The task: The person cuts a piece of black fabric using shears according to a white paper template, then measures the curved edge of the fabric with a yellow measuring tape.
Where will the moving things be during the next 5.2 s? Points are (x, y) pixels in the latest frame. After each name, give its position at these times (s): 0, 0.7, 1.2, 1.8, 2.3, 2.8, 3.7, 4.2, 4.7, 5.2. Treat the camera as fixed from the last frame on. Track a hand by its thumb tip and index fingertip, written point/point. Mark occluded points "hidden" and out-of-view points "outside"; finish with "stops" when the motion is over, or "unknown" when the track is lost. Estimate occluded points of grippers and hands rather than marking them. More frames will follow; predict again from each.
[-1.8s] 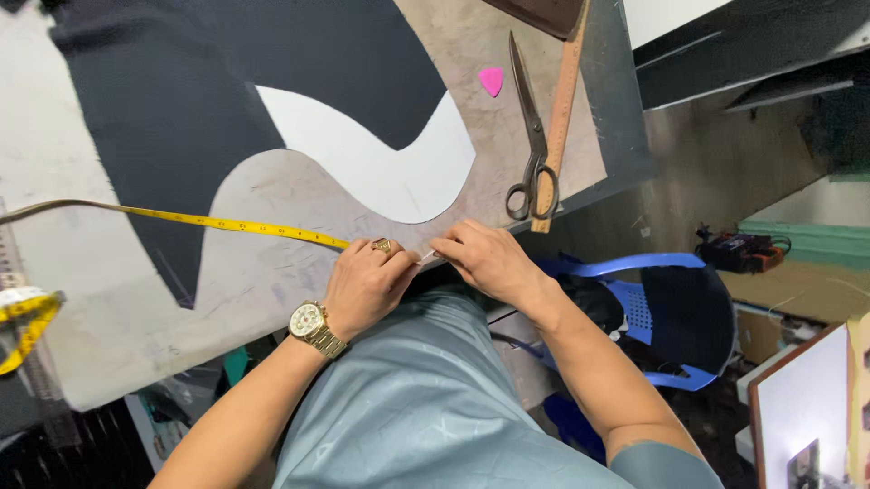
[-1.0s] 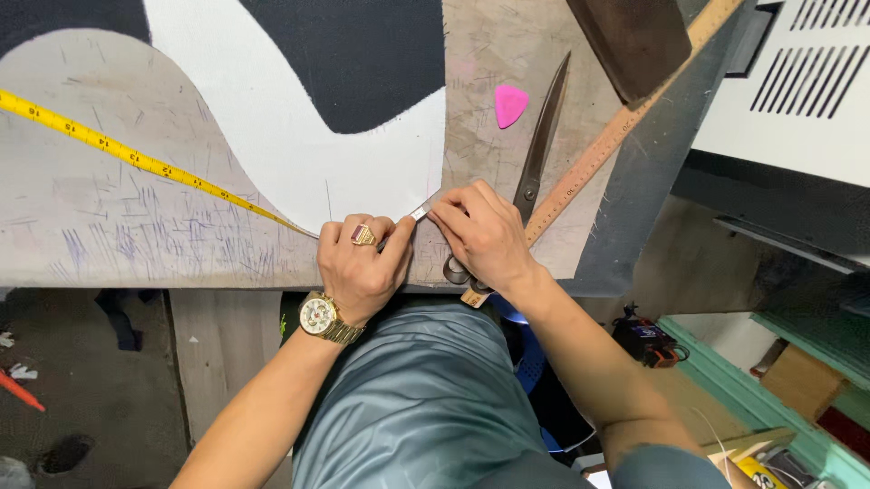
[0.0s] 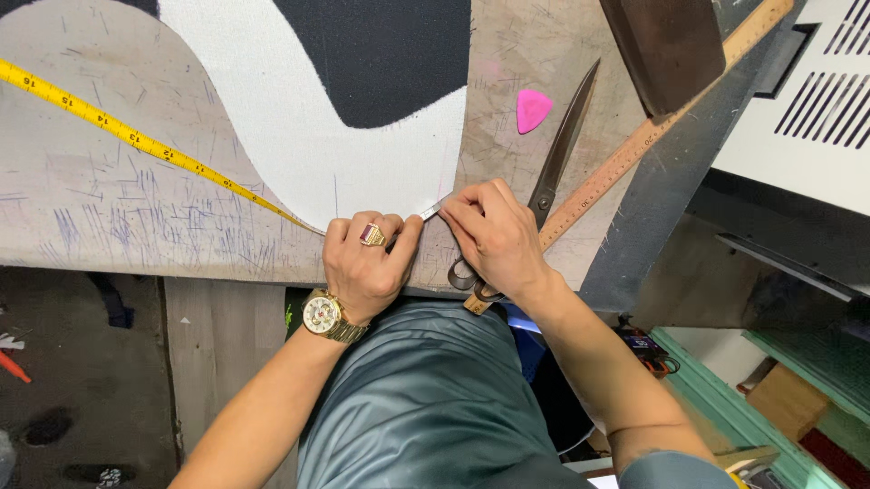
yellow and white measuring tape: (143, 143) (94, 124) (46, 101) (39, 96) (9, 77) (8, 71) outside outside outside outside
left hand: (417, 226)/(417, 224) (391, 238)/(387, 236) (370, 236)/(371, 239) (375, 236)/(372, 240) (340, 246)/(340, 248) (334, 244)/(344, 237) (342, 239)/(345, 239) (287, 221)/(297, 225) (294, 219)/(301, 222) (294, 224)/(296, 220)
right hand: (446, 206)/(447, 212) (433, 217)/(440, 220) (432, 217)/(442, 220) (390, 242)/(394, 244) (389, 242)/(397, 243) (390, 239)/(399, 242) (354, 243)/(360, 253) (354, 243)/(361, 252) (352, 244)/(362, 256) (312, 235)/(310, 247)

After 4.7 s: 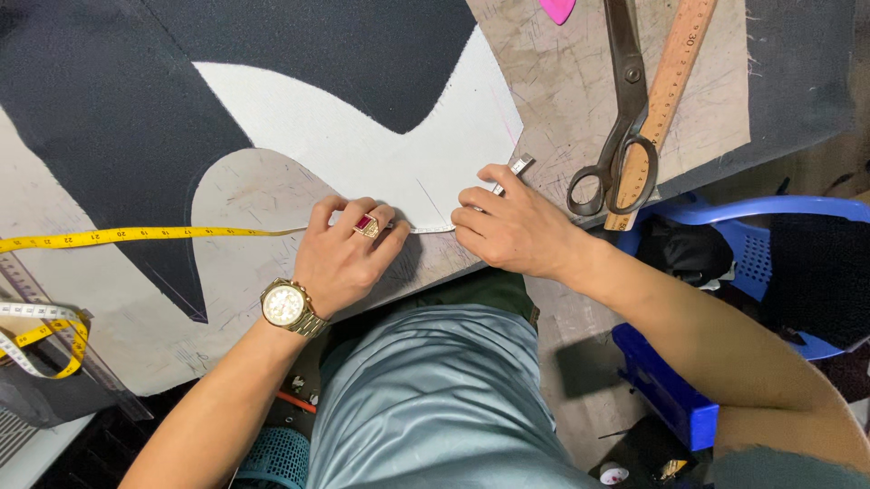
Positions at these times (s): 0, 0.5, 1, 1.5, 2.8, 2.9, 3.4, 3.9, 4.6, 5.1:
yellow and white measuring tape: (143, 234) (128, 234) (115, 235) (110, 235) (73, 235) (61, 235) (51, 235) (37, 233) (2, 225) outside
left hand: (394, 228)/(402, 228) (399, 232)/(399, 228) (362, 220)/(367, 218) (343, 206)/(349, 207) (333, 202)/(339, 196) (309, 187)/(311, 186) (306, 177)/(306, 176) (307, 179)/(306, 177) (270, 169)/(279, 158) (242, 162)/(248, 160)
right hand: (451, 224)/(467, 229) (414, 233)/(420, 243) (414, 226)/(416, 238) (417, 225)/(418, 238) (366, 212)/(368, 226) (366, 210)/(368, 226) (368, 209)/(370, 225) (344, 202)/(346, 213) (313, 177)/(316, 197) (312, 175)/(312, 190)

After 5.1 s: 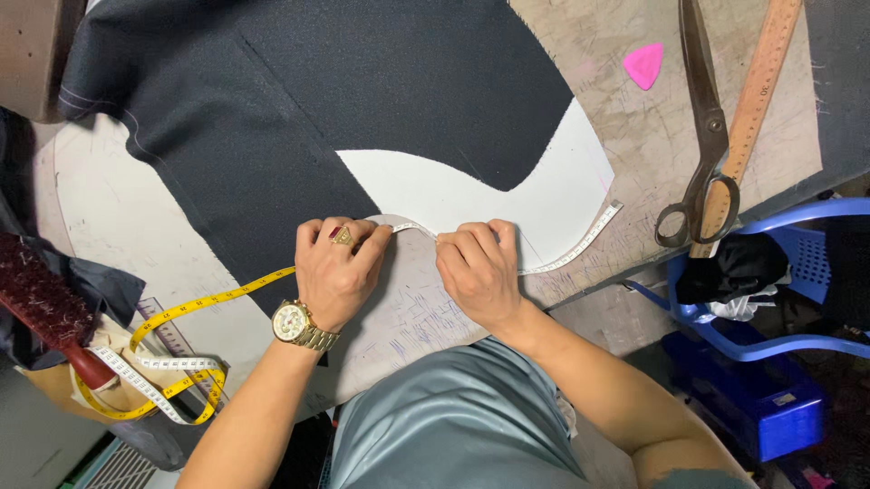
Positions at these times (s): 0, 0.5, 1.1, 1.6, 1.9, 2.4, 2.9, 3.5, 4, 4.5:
yellow and white measuring tape: (204, 302) (208, 296) (207, 292) (208, 290) (199, 292) (172, 300) (172, 299) (170, 298) (156, 306) (139, 312)
left hand: (382, 232)/(389, 231) (377, 223)/(388, 222) (377, 219)/(388, 218) (379, 215)/(388, 215) (377, 217)/(385, 216) (361, 224)/(357, 211) (345, 232)/(347, 229) (341, 225)/(341, 226) (337, 225)/(336, 233) (301, 259)/(304, 259)
right hand: (443, 239)/(442, 251) (441, 236)/(441, 249) (443, 235)/(442, 249) (441, 234)/(440, 247) (407, 226)/(407, 236) (388, 214)/(392, 231) (388, 213)/(388, 226) (389, 212)/(385, 221) (349, 220)/(353, 230) (348, 224)/(359, 228)

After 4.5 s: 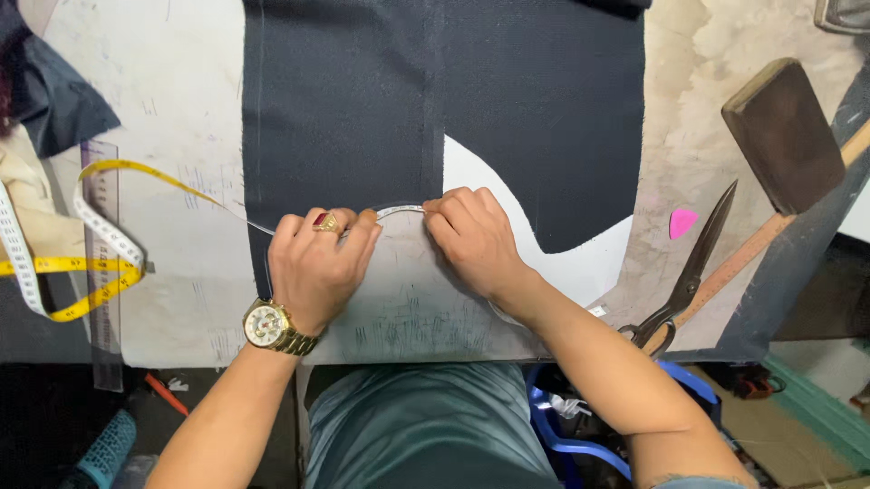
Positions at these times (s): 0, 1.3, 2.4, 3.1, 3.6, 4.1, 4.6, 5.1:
yellow and white measuring tape: (150, 171) (140, 175) (146, 196) (142, 197) (133, 203) (170, 237) stops
left hand: (372, 220)/(370, 220) (350, 204)/(360, 216) (310, 240)/(316, 241) (308, 236)/(311, 236) (295, 246)/(306, 240) (280, 275)/(284, 269) (264, 277)/(278, 269) (271, 272)/(281, 271)
right hand: (428, 211)/(433, 221) (414, 214)/(416, 216) (373, 212)/(379, 222) (372, 210)/(377, 221) (314, 245)/(331, 239) (318, 242)/(335, 241) (326, 234)/(336, 240) (322, 233)/(333, 241)

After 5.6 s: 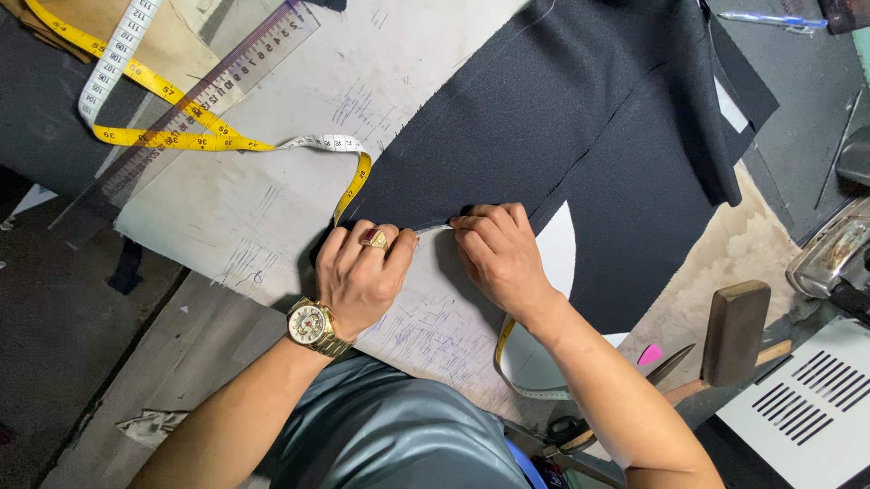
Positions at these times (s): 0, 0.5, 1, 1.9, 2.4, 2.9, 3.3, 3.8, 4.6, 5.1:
yellow and white measuring tape: (329, 141) (324, 143) (318, 153) (305, 173) (303, 170) (306, 170) (307, 172) (304, 174) (299, 177) (297, 180)
left hand: (407, 233)/(405, 237) (404, 235)/(406, 237) (388, 246)/(387, 240) (365, 253)/(363, 251) (370, 252)/(368, 252) (368, 246)/(365, 251) (369, 251)/(369, 250) (340, 268)/(339, 264) (313, 272)/(319, 273) (311, 268)/(317, 271)
right hand: (456, 226)/(459, 239) (446, 236)/(446, 239) (418, 249)/(419, 244) (416, 252)/(421, 247) (415, 248)/(420, 245) (414, 245)/(418, 244) (387, 259)/(393, 257) (374, 256)/(383, 256) stops

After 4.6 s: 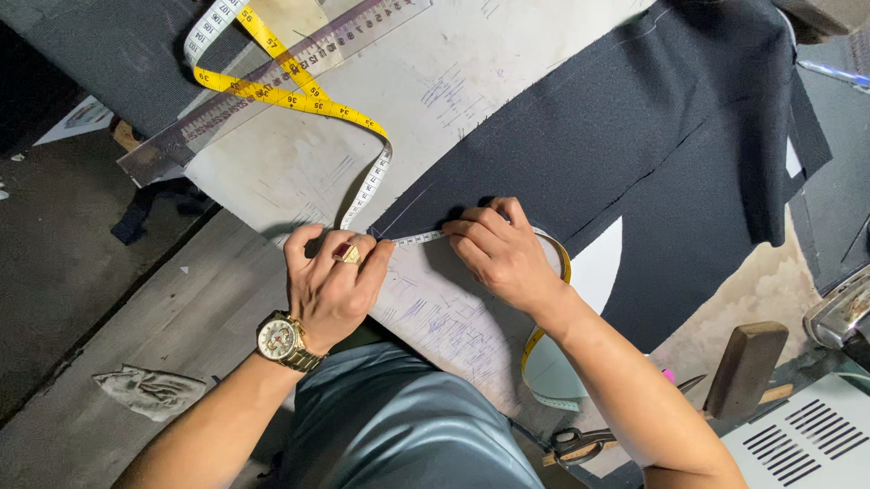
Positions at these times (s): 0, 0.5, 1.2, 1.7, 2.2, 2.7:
yellow and white measuring tape: (386, 149) (383, 151) (373, 153) (337, 152) (339, 150) (344, 185)
left hand: (381, 246)/(385, 248) (379, 242)/(383, 245) (367, 243)/(373, 243) (336, 255)/(348, 254) (332, 254)/(348, 248) (387, 314)/(374, 265)
right hand: (450, 244)/(448, 241) (449, 242)/(450, 241) (395, 247)/(404, 251) (394, 248)/(403, 251) (396, 246)/(405, 249) (420, 302)/(410, 305)

